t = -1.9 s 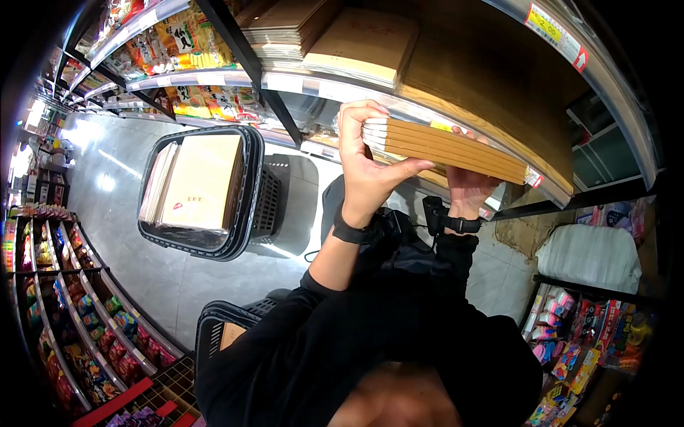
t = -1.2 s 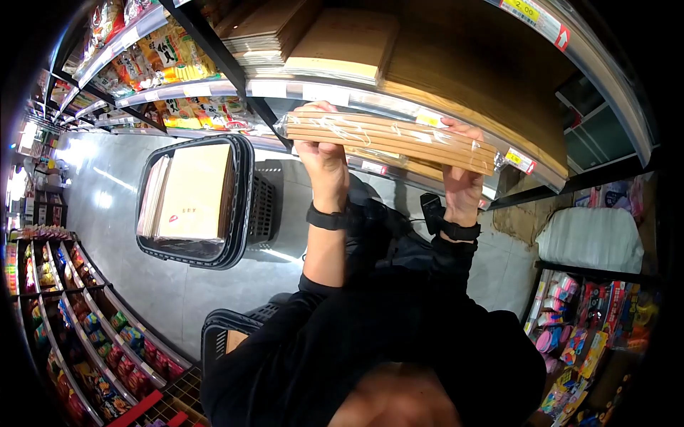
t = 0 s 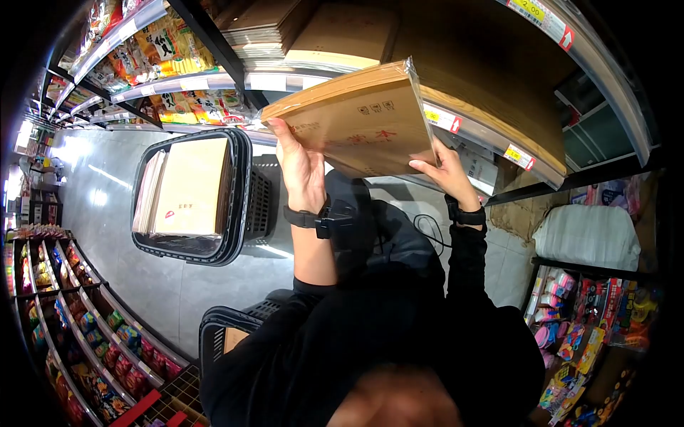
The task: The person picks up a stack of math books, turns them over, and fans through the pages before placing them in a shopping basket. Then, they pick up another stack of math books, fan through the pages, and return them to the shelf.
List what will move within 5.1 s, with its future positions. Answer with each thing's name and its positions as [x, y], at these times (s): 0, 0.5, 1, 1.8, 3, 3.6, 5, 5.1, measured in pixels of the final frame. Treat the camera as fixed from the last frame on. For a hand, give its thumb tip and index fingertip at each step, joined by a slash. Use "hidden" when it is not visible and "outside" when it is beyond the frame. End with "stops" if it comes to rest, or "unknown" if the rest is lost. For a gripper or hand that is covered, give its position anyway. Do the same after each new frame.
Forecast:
plastic-wrapped stack of brown math books: [358, 123] [372, 121] [394, 128] [406, 131] [382, 131] [390, 139] [418, 128] [417, 126]
left hand: [268, 122]/[293, 105] [280, 107]/[306, 94] [267, 102]/[323, 87] [322, 114]/[332, 88] [323, 126]/[327, 108] [328, 133]/[323, 111] [380, 171]/[364, 109] [375, 165]/[363, 104]
right hand: [413, 163]/[418, 139] [431, 153]/[429, 136] [457, 150]/[438, 144] [479, 155]/[460, 131] [437, 192]/[446, 143] [434, 196]/[435, 167] [481, 166]/[465, 144] [480, 160]/[465, 140]

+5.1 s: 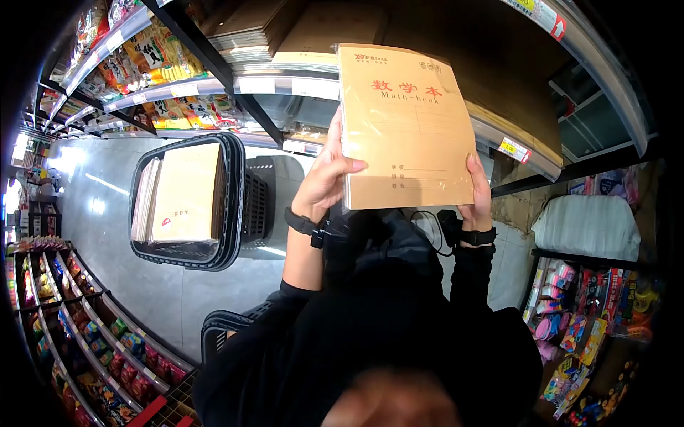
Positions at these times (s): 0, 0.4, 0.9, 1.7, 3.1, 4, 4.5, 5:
plastic-wrapped stack of brown math books: [406, 124] [400, 121] [394, 117] [404, 118] [413, 120] [399, 125] [400, 120] [398, 115]
left hand: [364, 166]/[350, 105] [333, 136]/[347, 104] [317, 142]/[342, 116] [352, 101]/[373, 103] [365, 123]/[358, 109] [367, 140]/[349, 121] [372, 141]/[349, 122] [380, 132]/[361, 124]
right hand: [473, 156]/[457, 135] [481, 140]/[454, 123] [457, 137]/[445, 117] [452, 160]/[450, 144] [482, 117]/[484, 98] [467, 96]/[470, 115] [464, 91]/[474, 107] [378, 126]/[402, 119]

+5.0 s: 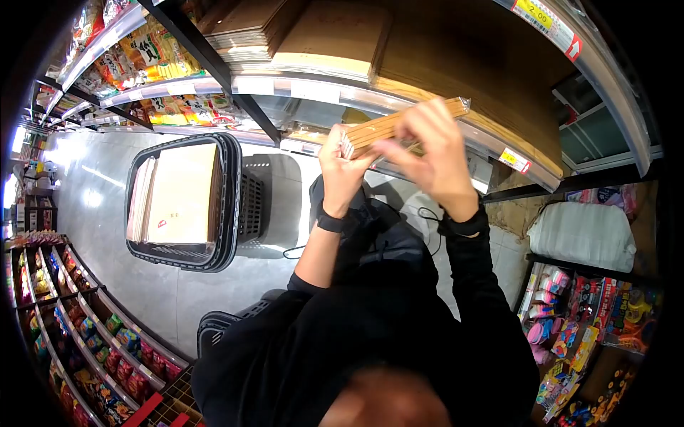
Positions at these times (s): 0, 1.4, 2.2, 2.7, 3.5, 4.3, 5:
plastic-wrapped stack of brown math books: [401, 128] [384, 146] [401, 137] [399, 141] [400, 138] [405, 126] [397, 125]
left hand: [381, 145]/[362, 136] [361, 149]/[344, 131] [335, 116]/[337, 95] [325, 116]/[333, 97] [371, 152]/[364, 136] [372, 154]/[365, 135] [367, 154]/[356, 133]
right hand: [381, 143]/[405, 137] [458, 123]/[474, 85] [475, 135]/[472, 112] [469, 133]/[469, 112] [474, 126]/[470, 106] [370, 158]/[380, 113] [378, 148]/[384, 118]

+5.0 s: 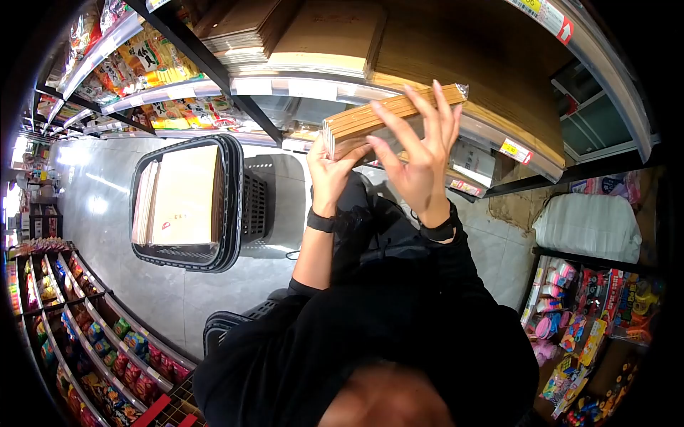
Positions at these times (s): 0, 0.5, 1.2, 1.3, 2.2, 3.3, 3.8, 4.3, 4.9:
plastic-wrapped stack of brown math books: [392, 117] [391, 118] [370, 120] [367, 120] [401, 118] [392, 155] [388, 171] [392, 150] [401, 142]
left hand: [363, 147]/[352, 127] [360, 149]/[351, 131] [351, 147]/[334, 130] [344, 143]/[327, 127] [322, 132]/[340, 98] [352, 134]/[308, 79] [348, 165]/[338, 134] [325, 152]/[309, 134] [345, 145]/[322, 120]
right hand: [372, 140]/[377, 110] [349, 154]/[361, 119] [424, 129]/[419, 117] [427, 126]/[437, 103] [461, 143]/[458, 123] [444, 196]/[455, 170] [440, 202]/[452, 175] [479, 157]/[491, 126] [486, 158]/[488, 139]

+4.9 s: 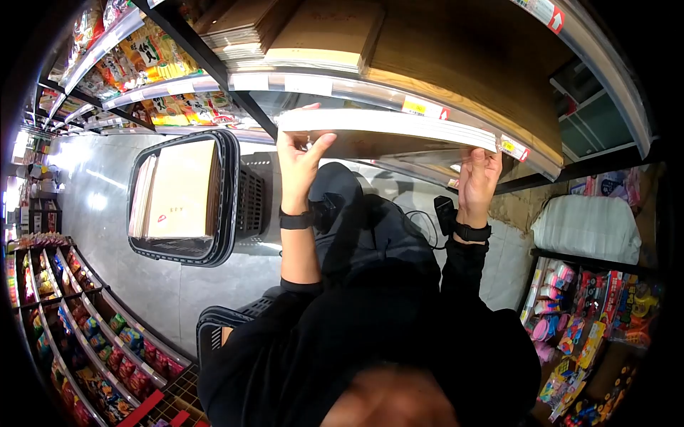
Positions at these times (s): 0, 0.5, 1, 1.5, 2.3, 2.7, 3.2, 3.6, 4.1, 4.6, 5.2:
plastic-wrapped stack of brown math books: [391, 132] [401, 126] [388, 127] [360, 131] [363, 129] [361, 133] [358, 130] [358, 127] [370, 128] [369, 134] [344, 132]
left hand: [335, 135]/[313, 111] [343, 129]/[307, 107] [342, 139]/[296, 113] [318, 148]/[269, 128] [289, 141]/[268, 122] [272, 149]/[264, 127] [268, 140]/[268, 128] [277, 138]/[272, 131] [320, 144]/[279, 124] [334, 151]/[276, 126] [275, 149]/[252, 136]
right hand: [479, 149]/[481, 130] [495, 153]/[494, 127] [491, 154]/[482, 124] [478, 146]/[464, 116] [470, 149]/[469, 118] [450, 147]/[455, 122] [437, 140]/[445, 117] [455, 139]/[460, 116] [478, 150]/[473, 123] [480, 156]/[475, 128] [452, 148]/[449, 116]

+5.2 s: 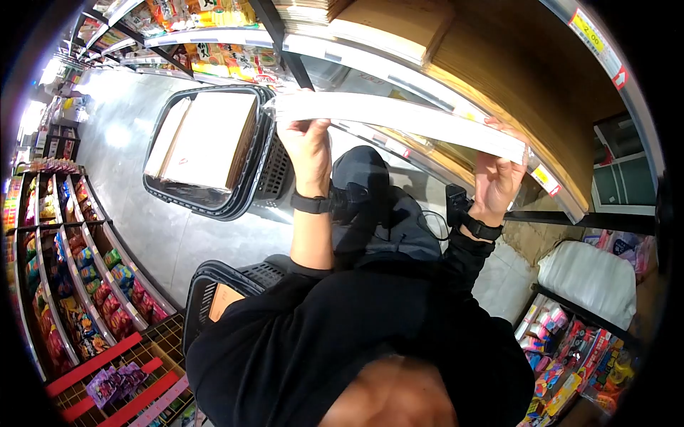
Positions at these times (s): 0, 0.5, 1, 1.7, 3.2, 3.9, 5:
plastic-wrapped stack of brown math books: [404, 116] [385, 118] [385, 120] [377, 122] [356, 118] [362, 130] [389, 130]
left hand: [328, 114]/[307, 96] [287, 121]/[285, 111] [286, 120]/[286, 109] [281, 128]/[274, 120] [347, 111]/[330, 101] [364, 142]/[350, 111] [358, 144]/[341, 131]
right hand: [503, 162]/[506, 132] [467, 150]/[481, 133] [469, 152]/[473, 142] [479, 130]/[488, 154] [347, 99]/[360, 110] [364, 108]/[370, 114] [351, 136]/[355, 111]

